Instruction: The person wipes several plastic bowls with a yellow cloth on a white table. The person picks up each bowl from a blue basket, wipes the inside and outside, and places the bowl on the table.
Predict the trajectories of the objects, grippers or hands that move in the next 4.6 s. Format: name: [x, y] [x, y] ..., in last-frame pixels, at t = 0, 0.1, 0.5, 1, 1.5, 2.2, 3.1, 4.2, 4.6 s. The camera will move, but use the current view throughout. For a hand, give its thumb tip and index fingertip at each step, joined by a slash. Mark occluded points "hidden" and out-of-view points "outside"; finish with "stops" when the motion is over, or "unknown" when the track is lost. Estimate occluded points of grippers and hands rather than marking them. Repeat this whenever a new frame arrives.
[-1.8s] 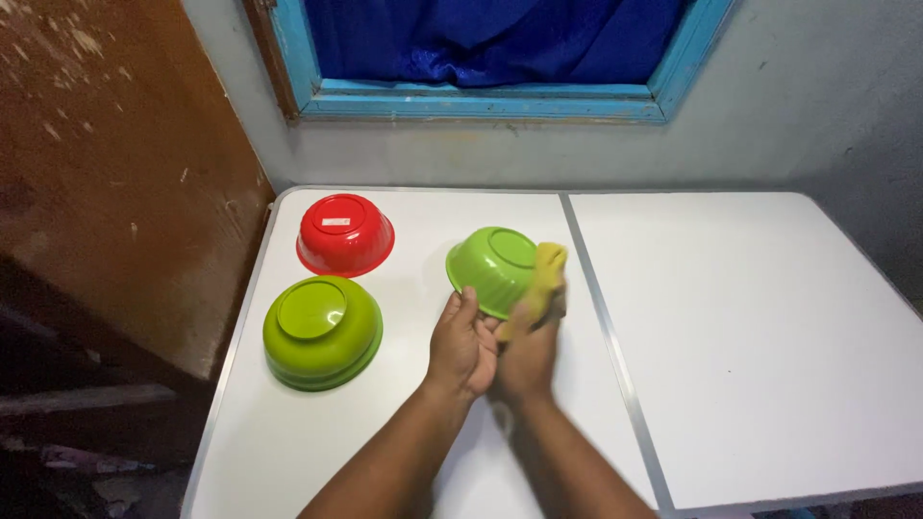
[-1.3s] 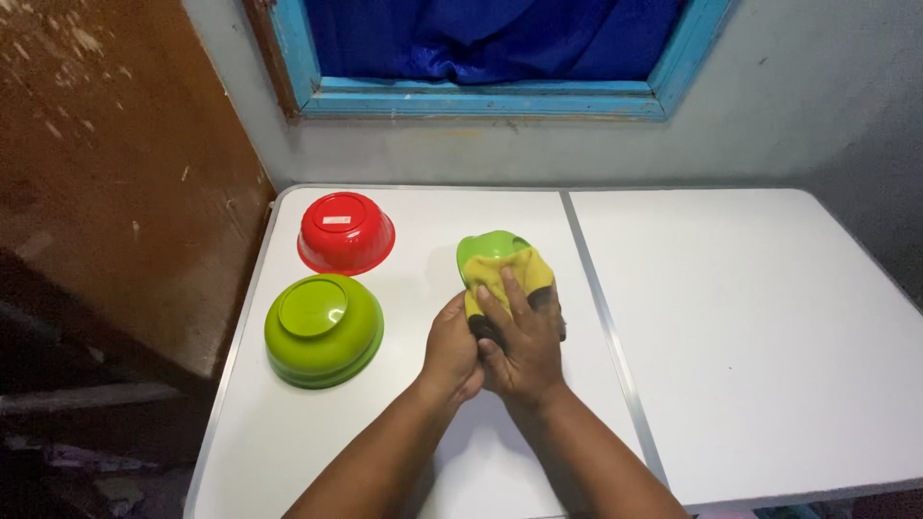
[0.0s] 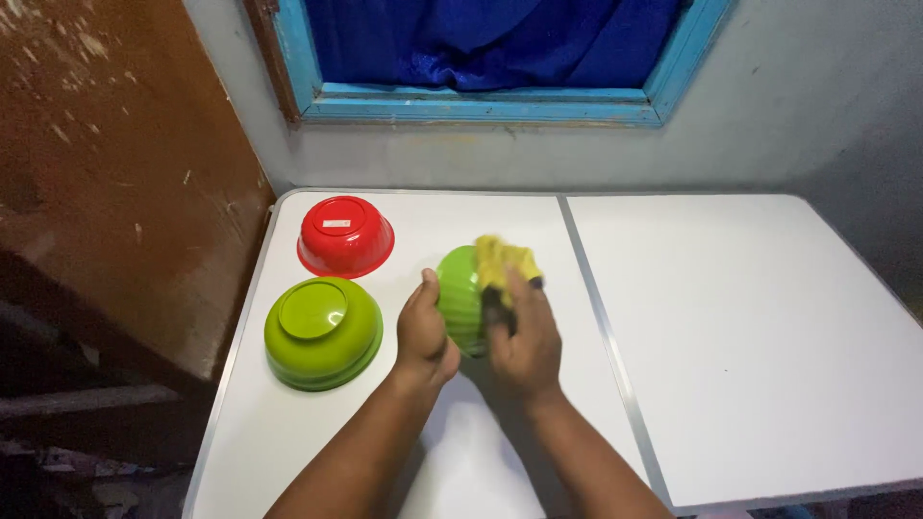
small green ribbed bowl: [473, 298] [463, 299] [465, 292] [474, 305] [469, 327] [476, 296] [506, 310] [508, 312] [505, 343]
yellow and black cloth: [505, 274] [491, 299] [484, 283] [520, 286] [469, 295] [534, 310] [487, 349] [534, 291] [529, 306]
left hand: [427, 270]/[458, 270] [418, 269]/[450, 268] [423, 273]/[453, 276] [425, 275]/[452, 282] [454, 285]/[472, 308] [422, 273]/[427, 264] [454, 278]/[470, 263] [463, 273]/[475, 255] [488, 294]/[487, 285]
right hand: [495, 307]/[509, 269] [474, 337]/[485, 294] [483, 317]/[476, 271] [525, 273]/[532, 258] [477, 324]/[455, 272] [510, 300]/[522, 272] [497, 372]/[489, 348] [528, 289]/[542, 263] [533, 310]/[523, 278]

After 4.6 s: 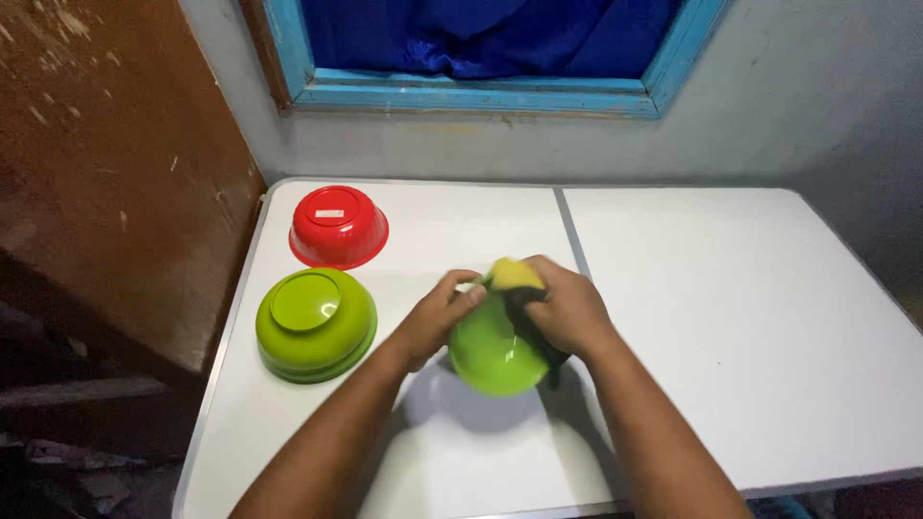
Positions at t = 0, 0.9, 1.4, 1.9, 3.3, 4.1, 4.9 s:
small green ribbed bowl: [499, 337] [485, 306] [491, 333] [477, 284] [477, 312] [471, 337] [471, 348]
yellow and black cloth: [524, 300] [523, 293] [519, 310] [513, 295] [454, 349] [527, 319] [485, 329]
left hand: [483, 287]/[482, 279] [448, 279]/[459, 263] [466, 286]/[469, 277] [447, 281]/[441, 275] [433, 279]/[451, 273] [441, 296]/[446, 316] [462, 291]/[465, 315]
right hand: [528, 305]/[518, 273] [529, 288]/[530, 259] [525, 306]/[516, 274] [513, 300]/[529, 278] [450, 361]/[462, 369] [527, 344]/[506, 315] [481, 326]/[465, 283]

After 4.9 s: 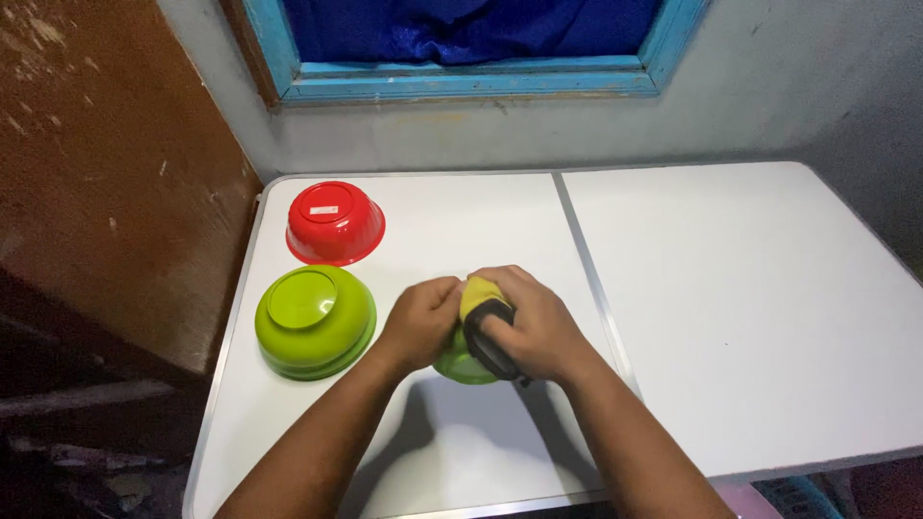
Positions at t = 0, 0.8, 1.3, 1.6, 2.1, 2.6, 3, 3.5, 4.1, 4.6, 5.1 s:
small green ribbed bowl: [475, 343] [481, 286] [464, 275] [475, 295] [476, 305] [468, 297] [473, 279] [466, 280] [474, 288] [483, 312] [476, 303]
yellow and black cloth: [487, 323] [528, 301] [510, 298] [526, 293] [526, 307] [524, 298] [517, 296] [508, 300] [514, 300] [478, 283] [507, 294]
left hand: [463, 286]/[468, 310] [433, 246]/[453, 264] [403, 241]/[422, 259] [434, 244]/[446, 260] [444, 250]/[453, 265] [422, 243]/[448, 266] [416, 253]/[432, 270] [405, 258]/[430, 270] [416, 256]/[441, 264] [440, 268]/[461, 285] [432, 261]/[456, 276]
right hand: [483, 321]/[465, 277] [525, 267]/[520, 256] [523, 252]/[514, 256] [516, 245]/[513, 242] [515, 259]/[509, 261] [516, 250]/[512, 252] [529, 255]/[516, 259] [523, 262]/[520, 264] [525, 266]/[534, 258] [487, 298]/[466, 258] [510, 299]/[502, 248]

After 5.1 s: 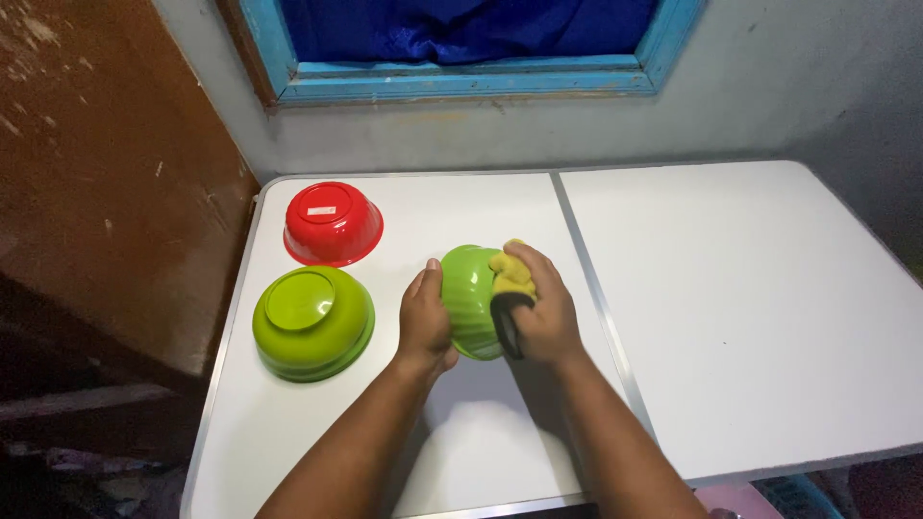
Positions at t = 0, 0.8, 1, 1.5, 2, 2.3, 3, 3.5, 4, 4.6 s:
small green ribbed bowl: [479, 301] [478, 291] [493, 311] [468, 264] [469, 232] [463, 209] [470, 191] stops
yellow and black cloth: [511, 293] [531, 288] [547, 294] [508, 299] [515, 276] [500, 261] [522, 246] [530, 268] [530, 269] [517, 285]
left hand: [435, 259]/[459, 274] [415, 249]/[453, 256] [447, 263]/[474, 274] [405, 248]/[395, 230] [482, 284]/[431, 211] [479, 259]/[428, 202] [489, 224]/[461, 196] [490, 232]/[502, 221] [445, 206]/[448, 187] [501, 216]/[512, 205]
right hand: [513, 297]/[505, 246] [527, 263]/[516, 248] [531, 274]/[522, 246] [506, 291]/[525, 254] [512, 268]/[511, 226] [497, 254]/[495, 218] [527, 226]/[520, 204] [583, 244]/[563, 221] [601, 219]/[608, 215] [507, 251]/[511, 206]

